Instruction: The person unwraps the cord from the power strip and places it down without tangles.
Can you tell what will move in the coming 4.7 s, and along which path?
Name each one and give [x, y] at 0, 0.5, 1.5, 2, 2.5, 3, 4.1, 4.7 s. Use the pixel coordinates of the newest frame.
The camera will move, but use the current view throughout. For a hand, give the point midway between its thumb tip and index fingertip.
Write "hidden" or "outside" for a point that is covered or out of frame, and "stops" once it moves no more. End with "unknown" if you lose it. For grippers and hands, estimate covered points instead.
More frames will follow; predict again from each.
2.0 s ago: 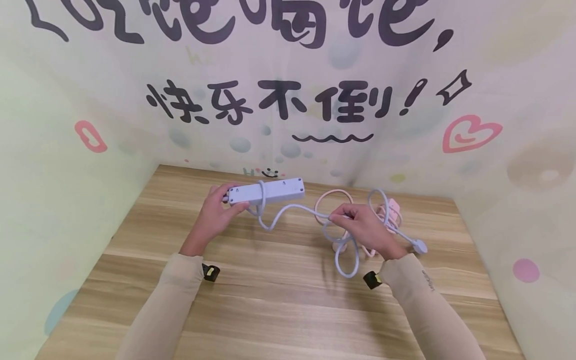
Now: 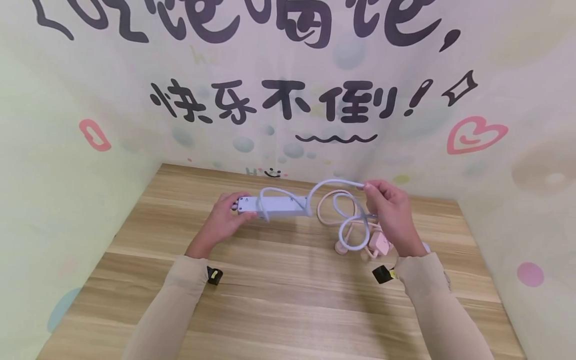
light blue power strip with cord: [274, 206] [272, 194] [270, 192] [275, 208] [278, 237] [281, 250] [290, 267] [290, 267]
left hand: [253, 205] [249, 198] [249, 197] [254, 208] [258, 230] [263, 242] [265, 234] [341, 201]
right hand: [360, 188] [349, 210] [346, 207] [357, 200] [349, 206] [339, 220] [335, 230] [397, 183]

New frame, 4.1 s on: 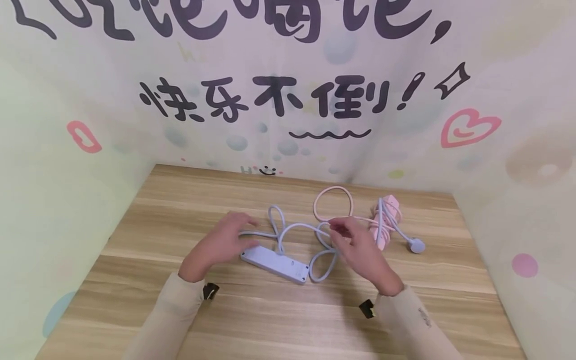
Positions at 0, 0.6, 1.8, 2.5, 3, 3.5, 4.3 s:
pink power strip with cord: [384, 221] [384, 221] [378, 222] [366, 184] [353, 161] [336, 166] [322, 179]
left hand: [260, 233] [336, 198] [362, 239] [340, 190] [321, 163] [304, 168] [288, 183]
right hand: [330, 227] [391, 179] [386, 198] [384, 169] [382, 149] [367, 152] [329, 199]

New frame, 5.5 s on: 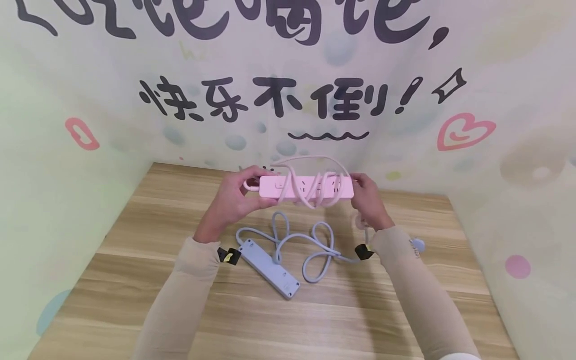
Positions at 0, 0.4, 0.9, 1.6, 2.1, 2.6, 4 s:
pink power strip with cord: [306, 187] [300, 205] [296, 208] [286, 188] [275, 181] [273, 179] [281, 205]
left hand: [274, 192] [272, 206] [269, 209] [261, 195] [250, 190] [246, 191] [252, 210]
right hand: [348, 178] [364, 163] [383, 148] [410, 168] [417, 180] [398, 188] [357, 203]

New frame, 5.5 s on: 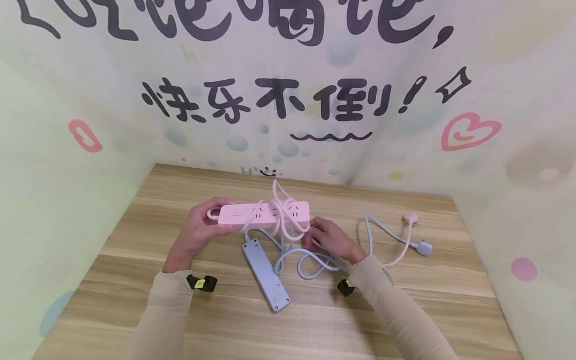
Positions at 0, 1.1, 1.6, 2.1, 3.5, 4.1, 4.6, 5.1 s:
pink power strip with cord: [265, 213] [274, 219] [278, 214] [272, 205] [264, 200] [271, 207] stops
left hand: [235, 219] [244, 220] [248, 217] [243, 212] [234, 208] [240, 212] stops
right hand: [306, 232] [329, 190] [336, 194] [349, 218] [343, 230] [327, 230] [318, 212] [329, 200]

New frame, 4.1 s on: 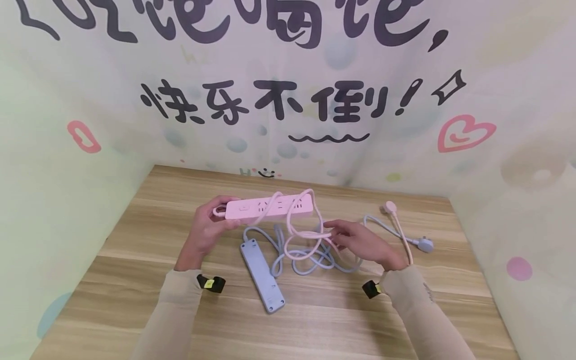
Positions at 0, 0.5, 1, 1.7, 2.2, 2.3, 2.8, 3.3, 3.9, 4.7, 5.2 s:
pink power strip with cord: [269, 207] [269, 207] [268, 209] [264, 199] [259, 191] [257, 190] [257, 187] [254, 187] [274, 211] [281, 243] [283, 241]
left hand: [238, 212] [238, 213] [238, 214] [235, 207] [230, 202] [228, 201] [226, 199] [222, 199] [240, 213] [257, 239] [257, 237]
right hand: [325, 230] [316, 213] [326, 200] [341, 204] [329, 225] [329, 224] [330, 213] [339, 209] [366, 202] [365, 212] [353, 200]

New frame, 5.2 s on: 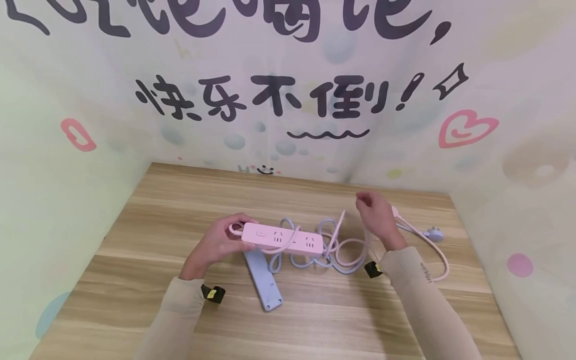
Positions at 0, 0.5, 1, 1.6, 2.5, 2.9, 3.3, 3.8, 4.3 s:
pink power strip with cord: [283, 239] [284, 238] [285, 240] [284, 237] [274, 197] [269, 197] [279, 234] [276, 252] [274, 246]
left hand: [256, 236] [256, 234] [257, 235] [257, 233] [245, 207] [239, 209] [248, 230] [250, 249] [249, 244]
right hand: [353, 198] [306, 219] [299, 229] [307, 224] [315, 224] [317, 214] [325, 203] [319, 213] [314, 220]

